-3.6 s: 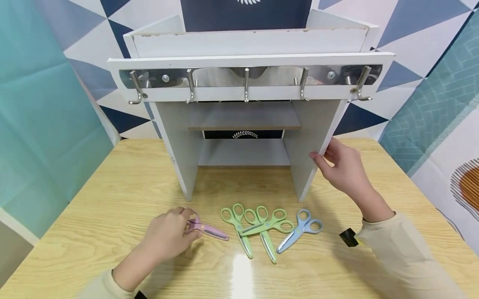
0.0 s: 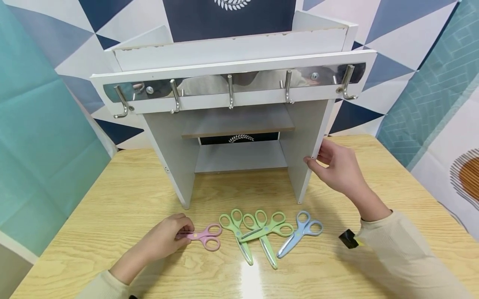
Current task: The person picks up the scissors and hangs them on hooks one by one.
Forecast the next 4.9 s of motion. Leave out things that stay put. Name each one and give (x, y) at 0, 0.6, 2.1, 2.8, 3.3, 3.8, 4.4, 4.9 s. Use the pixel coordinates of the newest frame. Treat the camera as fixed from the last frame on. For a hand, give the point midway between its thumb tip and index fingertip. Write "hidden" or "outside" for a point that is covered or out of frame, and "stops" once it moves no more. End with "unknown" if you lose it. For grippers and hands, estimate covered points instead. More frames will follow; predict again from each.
pink scissors: (200, 236) (198, 234) (201, 237) (200, 235) (199, 232) (187, 221) (191, 216) (196, 206)
left hand: (199, 237) (196, 238) (210, 249) (210, 247) (208, 249) (196, 238) (200, 233) (205, 223)

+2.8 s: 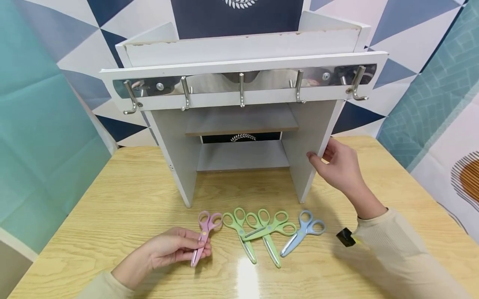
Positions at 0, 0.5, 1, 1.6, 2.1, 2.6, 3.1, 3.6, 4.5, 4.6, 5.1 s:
pink scissors: (204, 233) (204, 230) (191, 219) (195, 214) (202, 205) (202, 184) (196, 175) (185, 165) (160, 145) (158, 144) (151, 137)
left hand: (215, 246) (213, 248) (201, 236) (205, 232) (211, 222) (214, 203) (207, 193) (198, 182) (176, 166) (174, 165) (164, 160)

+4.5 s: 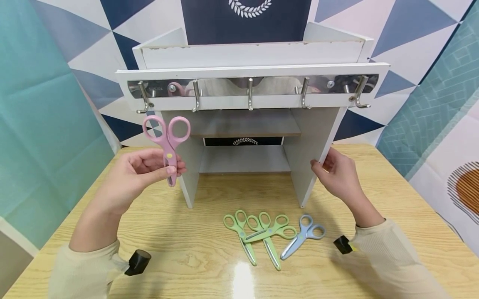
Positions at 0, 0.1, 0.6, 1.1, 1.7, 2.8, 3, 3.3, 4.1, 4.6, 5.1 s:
pink scissors: (168, 147) (167, 145) (160, 139) (160, 137) (157, 134) (160, 130) (163, 129) (166, 133) (158, 135) stops
left hand: (186, 167) (184, 166) (175, 161) (175, 156) (174, 152) (178, 148) (179, 148) (183, 149) (201, 189) (231, 220) (241, 233)

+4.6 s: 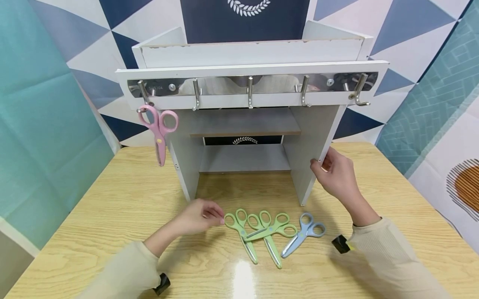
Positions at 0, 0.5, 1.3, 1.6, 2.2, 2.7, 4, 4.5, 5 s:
light green scissors: (242, 233) (243, 232) (217, 231) (218, 230) (221, 231) (223, 231) (222, 232) (222, 235) (222, 239)
left hand: (232, 219) (241, 232) (222, 222) (224, 225) (227, 239) (227, 235) (219, 240) (217, 241) (215, 246)

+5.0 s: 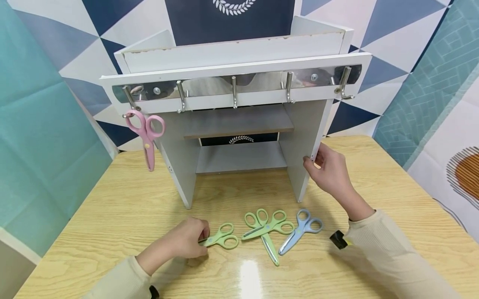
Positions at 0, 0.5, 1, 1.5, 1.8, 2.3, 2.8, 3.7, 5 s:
light green scissors: (214, 239) (213, 238) (214, 245) (220, 244) (218, 231) (217, 224) (217, 224) (213, 215) (223, 211)
left hand: (212, 246) (211, 249) (217, 258) (222, 257) (223, 246) (222, 238) (223, 237) (222, 226) (229, 224)

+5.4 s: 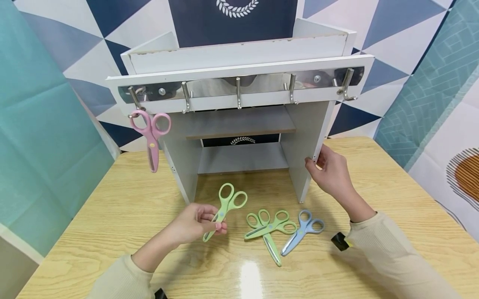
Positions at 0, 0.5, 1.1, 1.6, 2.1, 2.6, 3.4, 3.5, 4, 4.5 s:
light green scissors: (224, 210) (223, 210) (222, 207) (221, 203) (220, 198) (214, 187) (204, 170) (203, 168) (204, 155) (200, 145)
left hand: (230, 224) (230, 225) (228, 221) (229, 217) (227, 213) (222, 201) (215, 189) (215, 187) (215, 172) (214, 162)

